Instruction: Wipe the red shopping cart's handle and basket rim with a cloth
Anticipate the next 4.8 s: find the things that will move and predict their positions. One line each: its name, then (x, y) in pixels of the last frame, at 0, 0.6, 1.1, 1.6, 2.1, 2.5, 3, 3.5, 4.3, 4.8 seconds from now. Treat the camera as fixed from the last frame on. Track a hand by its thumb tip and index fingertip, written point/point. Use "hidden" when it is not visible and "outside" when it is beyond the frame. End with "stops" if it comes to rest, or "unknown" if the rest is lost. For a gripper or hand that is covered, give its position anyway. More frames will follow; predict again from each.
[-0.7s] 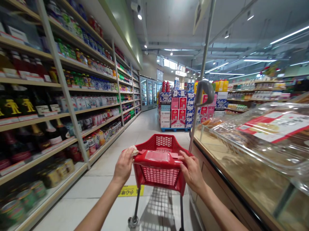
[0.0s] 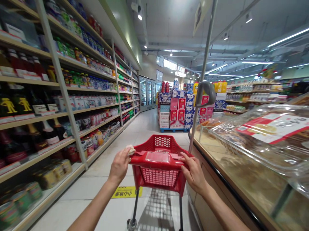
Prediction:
crumpled beige cloth: (131, 150) (166, 155) (162, 160) (183, 163) (188, 157) (165, 167) (174, 169) (180, 162) (179, 163) (166, 162)
left hand: (135, 157)/(138, 149) (162, 160)/(167, 152) (160, 169)/(157, 149) (154, 169)/(151, 154) (153, 166)/(151, 154) (151, 165)/(149, 154) (156, 165)/(153, 154) (157, 164)/(153, 154) (158, 165)/(155, 155) (160, 165)/(157, 154)
right hand: (183, 166)/(181, 153) (185, 164)/(183, 151) (163, 162)/(163, 152) (185, 157)/(182, 158) (192, 151)/(189, 152) (171, 168)/(166, 162) (179, 166)/(174, 157) (181, 159)/(183, 147) (184, 165)/(175, 154) (176, 166)/(166, 155)

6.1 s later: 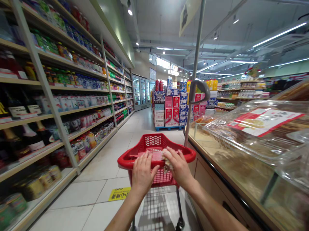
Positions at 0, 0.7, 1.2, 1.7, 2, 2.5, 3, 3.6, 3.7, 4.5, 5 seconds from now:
red shopping cart: (155, 163) (157, 163) (157, 163) (157, 163) (157, 163) (156, 163) (155, 164) (157, 164) (154, 164) (144, 178) (145, 179)
crumpled beige cloth: (167, 161) (169, 159) (161, 161) (171, 156) (160, 161) (162, 163) (162, 163) (163, 161) (164, 166) (191, 158) (184, 158)
left hand: (156, 165)/(152, 154) (160, 166)/(156, 154) (157, 167)/(155, 155) (153, 165)/(147, 156) (153, 165)/(147, 157) (150, 166)/(143, 157) (149, 168)/(143, 159) (157, 171)/(154, 169) (161, 172)/(158, 171) (156, 180)/(151, 174) (154, 180)/(155, 179)
right hand: (173, 162)/(165, 152) (175, 162)/(168, 151) (170, 163)/(162, 155) (175, 157)/(169, 148) (166, 162)/(160, 152) (168, 163)/(161, 154) (164, 164)/(156, 154) (168, 158)/(161, 152) (166, 162)/(159, 155) (197, 162)/(188, 154) (190, 161)/(182, 154)

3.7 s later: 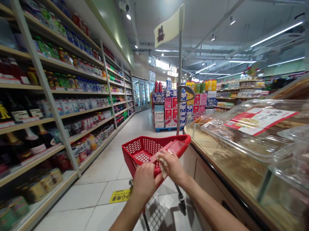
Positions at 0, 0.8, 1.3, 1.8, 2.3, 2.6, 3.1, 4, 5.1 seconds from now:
red shopping cart: (153, 164) (143, 179) (145, 180) (141, 181) (140, 179) (141, 179) (142, 180) stops
crumpled beige cloth: (162, 166) (189, 159) (183, 158) (186, 146) (188, 148) (187, 151) (179, 157) (157, 171) (189, 161)
left hand: (159, 173)/(156, 172) (155, 180)/(151, 174) (153, 181)/(155, 180) (150, 185)/(152, 182) (149, 186)/(150, 181) stops
right hand: (165, 162)/(157, 156) (195, 162)/(186, 154) (188, 161)/(181, 155) (188, 152)/(182, 147) (190, 153)/(184, 147) (187, 154)/(182, 149) (182, 160)/(175, 153) (163, 178)/(157, 176) (194, 173)/(187, 166)

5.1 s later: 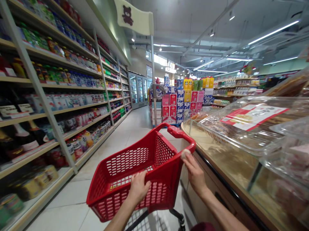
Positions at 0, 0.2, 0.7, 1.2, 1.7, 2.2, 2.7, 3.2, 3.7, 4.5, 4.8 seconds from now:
red shopping cart: (140, 173) (141, 172) (141, 171) (143, 172) (146, 175) (144, 168) (148, 164) (149, 162) (148, 163) (148, 158) (146, 160)
crumpled beige cloth: (185, 155) (177, 166) (164, 160) (142, 201) (111, 212) (133, 177) (145, 181) (145, 184) (149, 183) (152, 164) (166, 151)
left hand: (147, 180)/(148, 173) (147, 180)/(147, 173) (145, 185)/(147, 171) (115, 201)/(123, 179) (92, 211)/(105, 186) (115, 192)/(122, 177) (134, 183)/(139, 174) (141, 180)/(140, 171) (140, 178)/(139, 170) (142, 175)/(140, 164) (137, 181)/(138, 168)
right hand: (190, 166)/(183, 159) (184, 176)/(176, 171) (171, 179)/(164, 173) (146, 201)/(139, 199) (110, 215)/(105, 211) (139, 190)/(135, 185) (150, 189)/(147, 187) (149, 192)/(146, 189) (153, 189)/(150, 187) (155, 173)/(151, 170) (172, 164)/(167, 159)

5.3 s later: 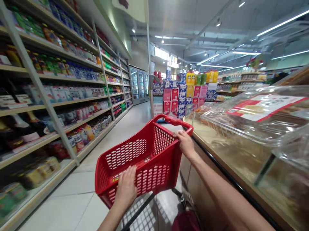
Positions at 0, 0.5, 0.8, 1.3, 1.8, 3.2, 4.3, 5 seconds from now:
red shopping cart: (142, 163) (139, 171) (133, 178) (132, 182) (140, 178) (146, 170) (145, 172) (157, 175)
crumpled beige cloth: (177, 134) (171, 142) (174, 143) (156, 160) (150, 166) (140, 171) (150, 171) (173, 188)
left hand: (129, 185)/(134, 167) (124, 198)/(131, 174) (112, 211)/(121, 182) (114, 218)/(122, 186) (124, 213)/(131, 183) (117, 219)/(122, 188) outside/(131, 199) (132, 215)/(138, 189)
right hand: (175, 139)/(169, 137) (174, 148)/(168, 145) (175, 148)/(169, 145) (161, 163)/(154, 162) (160, 168)/(152, 166) (147, 177)/(140, 172) (153, 173)/(148, 172) (179, 203)/(169, 192)

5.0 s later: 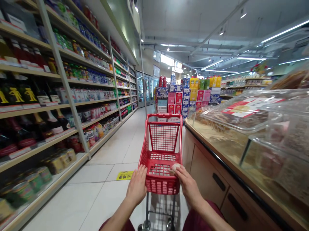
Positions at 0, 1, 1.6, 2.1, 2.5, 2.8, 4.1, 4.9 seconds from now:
red shopping cart: (162, 159) (160, 153) (156, 153) (156, 153) stops
crumpled beige cloth: (175, 168) (157, 164) (178, 157) (172, 159) (167, 161) (167, 163) (166, 180) (172, 176)
left hand: (143, 185)/(148, 169) (144, 181)/(152, 166) (142, 181)/(151, 166) (144, 180)/(151, 166) (148, 186)/(155, 168) (149, 187)/(154, 168) (161, 188)/(163, 179) (169, 187)/(170, 172)
right hand: (180, 178)/(172, 171) (163, 172)/(158, 165) (178, 164)/(172, 158) unknown

